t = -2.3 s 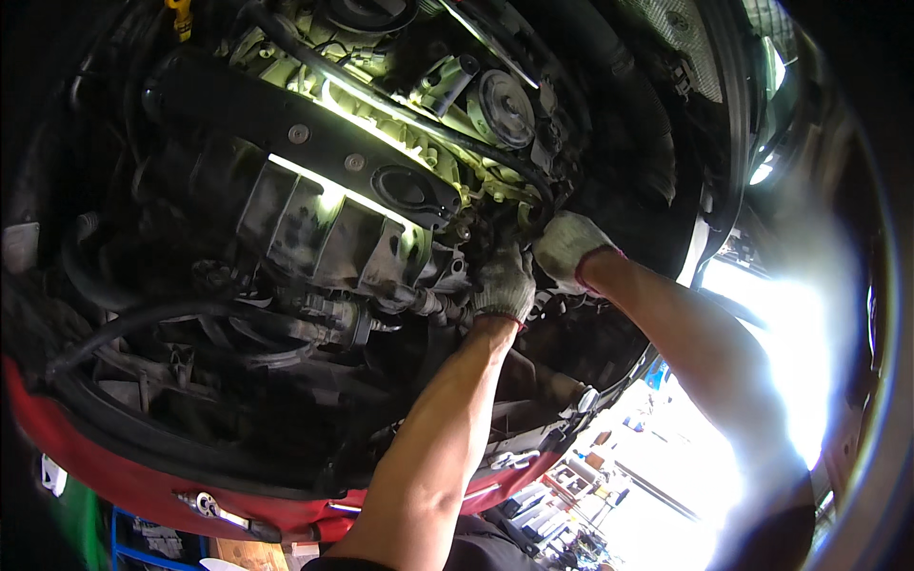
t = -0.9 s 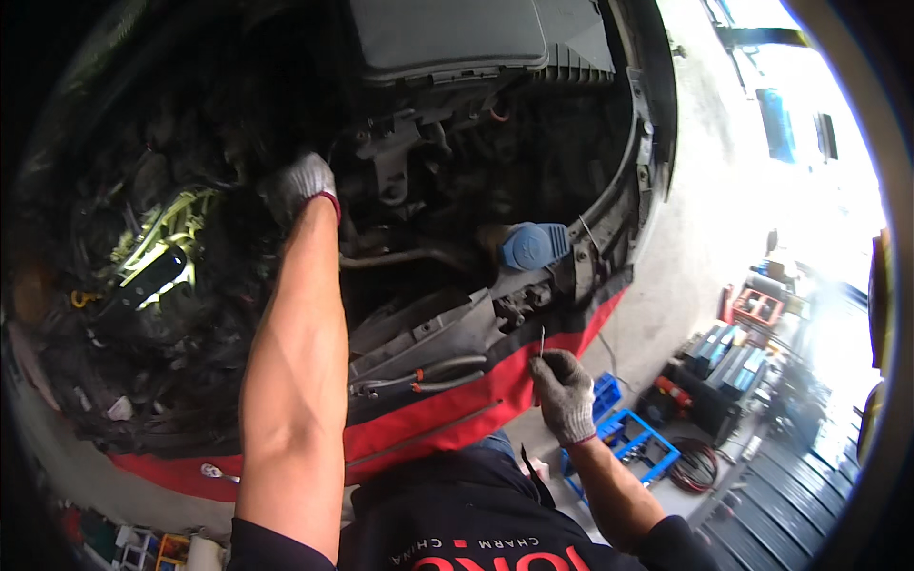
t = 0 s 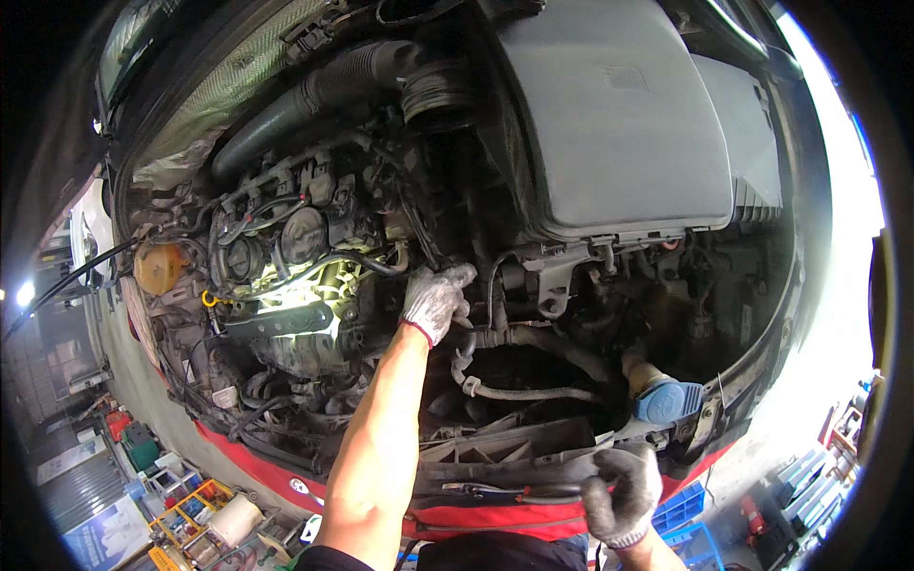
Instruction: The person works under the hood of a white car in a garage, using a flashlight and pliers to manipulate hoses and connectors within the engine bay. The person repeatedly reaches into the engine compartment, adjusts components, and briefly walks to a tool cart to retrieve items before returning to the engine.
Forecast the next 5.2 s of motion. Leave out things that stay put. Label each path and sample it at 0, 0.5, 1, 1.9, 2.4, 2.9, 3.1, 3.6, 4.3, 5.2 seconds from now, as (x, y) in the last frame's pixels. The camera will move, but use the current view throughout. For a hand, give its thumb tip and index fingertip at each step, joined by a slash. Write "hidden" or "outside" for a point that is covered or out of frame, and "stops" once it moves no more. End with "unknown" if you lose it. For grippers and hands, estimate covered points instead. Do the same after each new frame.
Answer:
black-handled slip-joint pliers: (521, 494) (521, 494) (521, 494) (521, 494) (522, 489) (510, 493) (505, 512) (510, 320) (473, 286) (434, 298)
left hand: (460, 271)/(463, 276) (471, 246)/(452, 257) (463, 262)/(465, 268) (459, 276)/(442, 272) (468, 250)/(455, 263) (464, 268)/(467, 271) (467, 277)/(472, 276) (461, 283)/(462, 272) (487, 303)/(492, 284) (527, 281)/(521, 264)
right hand: (591, 479)/(602, 456) (534, 507)/(537, 487) (512, 522)/(514, 502) (495, 440)/(498, 420) (545, 527)/(539, 496) (541, 505)/(536, 476) (526, 530)/(534, 496) (548, 362)/(553, 341) (517, 313)/(515, 292) (448, 347)/(468, 331)

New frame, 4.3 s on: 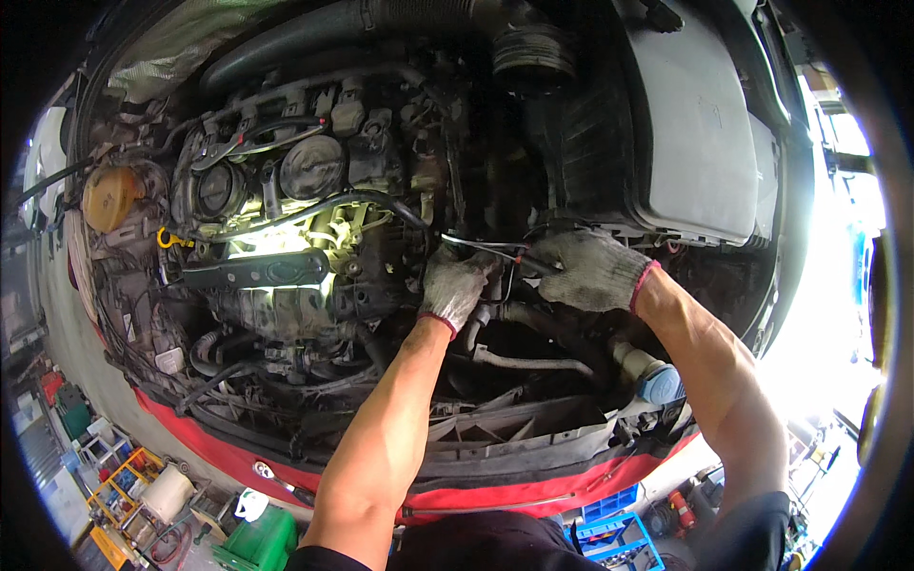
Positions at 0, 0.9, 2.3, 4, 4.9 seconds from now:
black-handled slip-joint pliers: (510, 256) (443, 266) (440, 263) (530, 252) (453, 247)
left hand: (488, 277)/(495, 258) (528, 261)/(521, 244) (552, 256)/(555, 248) (493, 259)/(497, 243) (548, 219)/(538, 215)
right hand: (553, 290)/(543, 269) (490, 315)/(506, 301) (453, 295)/(489, 296) (559, 291)/(552, 267) (500, 294)/(518, 293)

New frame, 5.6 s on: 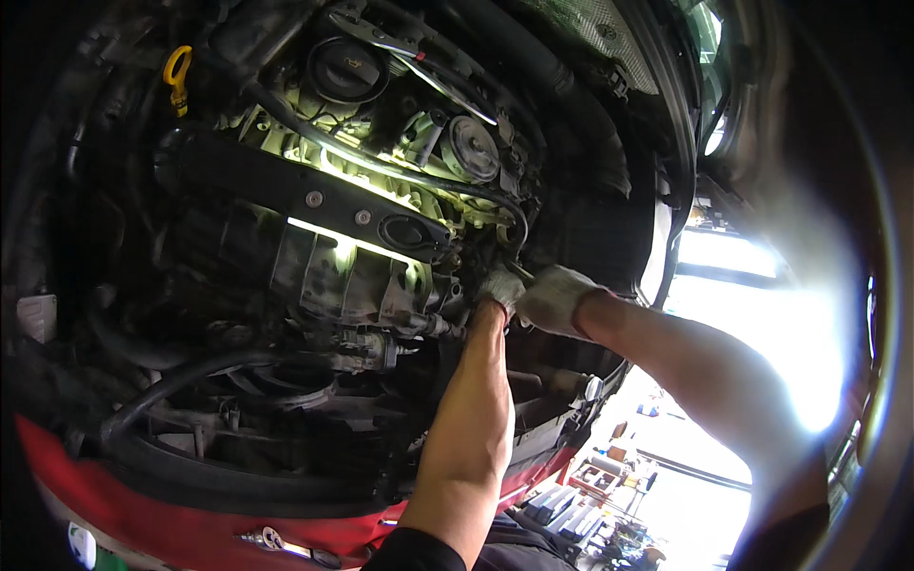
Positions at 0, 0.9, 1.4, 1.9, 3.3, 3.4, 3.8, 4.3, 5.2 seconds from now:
black-handled slip-joint pliers: (521, 274) (529, 288) (526, 292) (515, 277) (538, 308) (538, 308) (528, 304) (533, 299) (522, 285)
left hand: (511, 266)/(499, 240) (490, 285)/(487, 275) (487, 289)/(487, 275) (542, 294)/(542, 282) (526, 272)/(528, 277) (529, 273)/(528, 276) (519, 272)/(520, 276) (516, 276)/(518, 282) (538, 291)/(513, 272)
right hand: (524, 311)/(535, 313) (550, 319)/(548, 278) (554, 332)/(543, 307) (555, 334)/(551, 322) (567, 330)/(552, 331) (565, 328)/(550, 324) (587, 357)/(564, 368) (577, 312)/(560, 347) (521, 304)/(513, 292)

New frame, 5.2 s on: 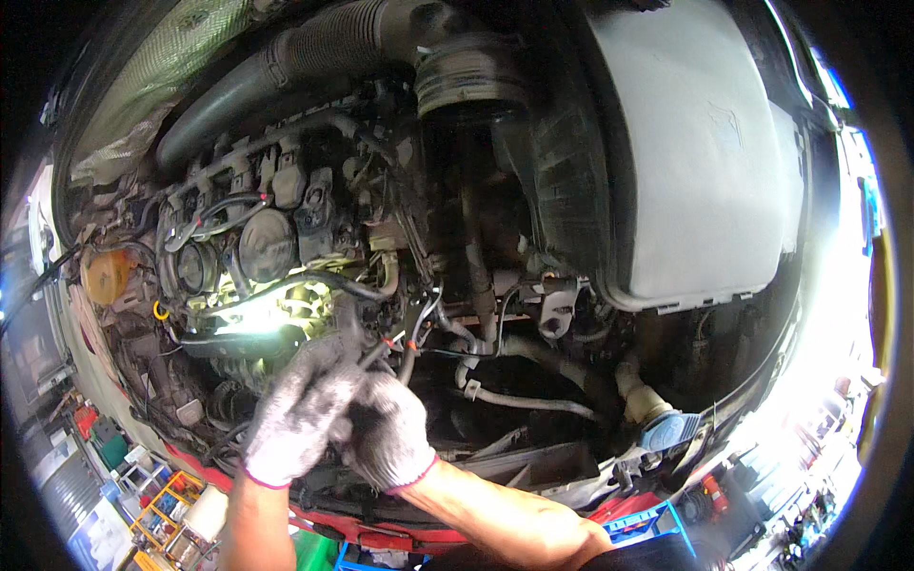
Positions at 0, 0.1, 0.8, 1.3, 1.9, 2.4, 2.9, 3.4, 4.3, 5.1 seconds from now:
black-handled slip-joint pliers: (401, 341) (396, 338) (367, 308) (348, 298) (478, 308) (421, 345) (391, 300) (497, 302) (538, 540) (518, 527)
left hand: (342, 381)/(343, 350) (339, 384)/(336, 346) (282, 332)/(280, 318) (263, 319)/(275, 309) (457, 299)/(477, 301) (380, 342)/(387, 340) (324, 334)/(308, 321) (537, 350)/(479, 319) (451, 283)/(424, 279) (462, 228)/(422, 256)
right hand: (361, 384)/(340, 377) (349, 367)/(331, 355) (306, 319)/(321, 300) (293, 306)/(317, 298) (535, 290)/(490, 342) (414, 388)/(382, 371) (324, 307)/(340, 290) (541, 305)/(511, 329) (562, 552)/(565, 533) (564, 482)/(566, 462)

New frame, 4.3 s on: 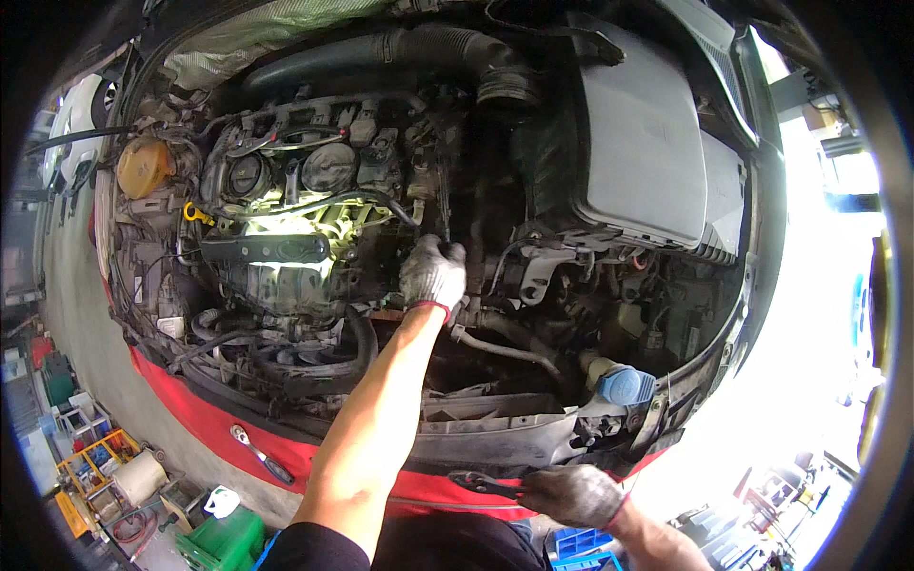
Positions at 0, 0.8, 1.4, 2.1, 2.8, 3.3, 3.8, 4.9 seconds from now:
left hand: (457, 245)/(434, 242) (471, 212)/(432, 231) (435, 243)/(437, 241) (443, 239)/(438, 252) (448, 269)/(441, 265) (438, 273)/(426, 269) (452, 259)/(426, 258) (446, 243)/(422, 248)
right hand: (527, 503)/(529, 488) (537, 404)/(541, 373) (530, 401)/(541, 381) (527, 398)/(535, 385) stops

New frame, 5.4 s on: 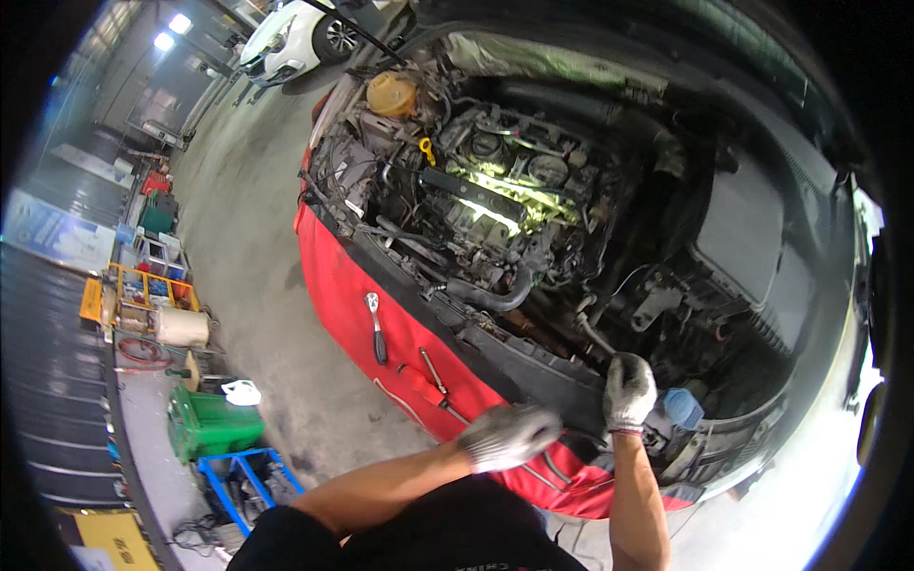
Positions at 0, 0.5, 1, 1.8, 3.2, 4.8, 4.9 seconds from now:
left hand: (552, 437)/(551, 427) (376, 521)/(380, 521) (376, 421)/(368, 425) (552, 533)/(551, 530) outside unknown
right hand: (620, 361)/(622, 358) (620, 355)/(629, 348) (513, 568)/(516, 565) outside outside unknown

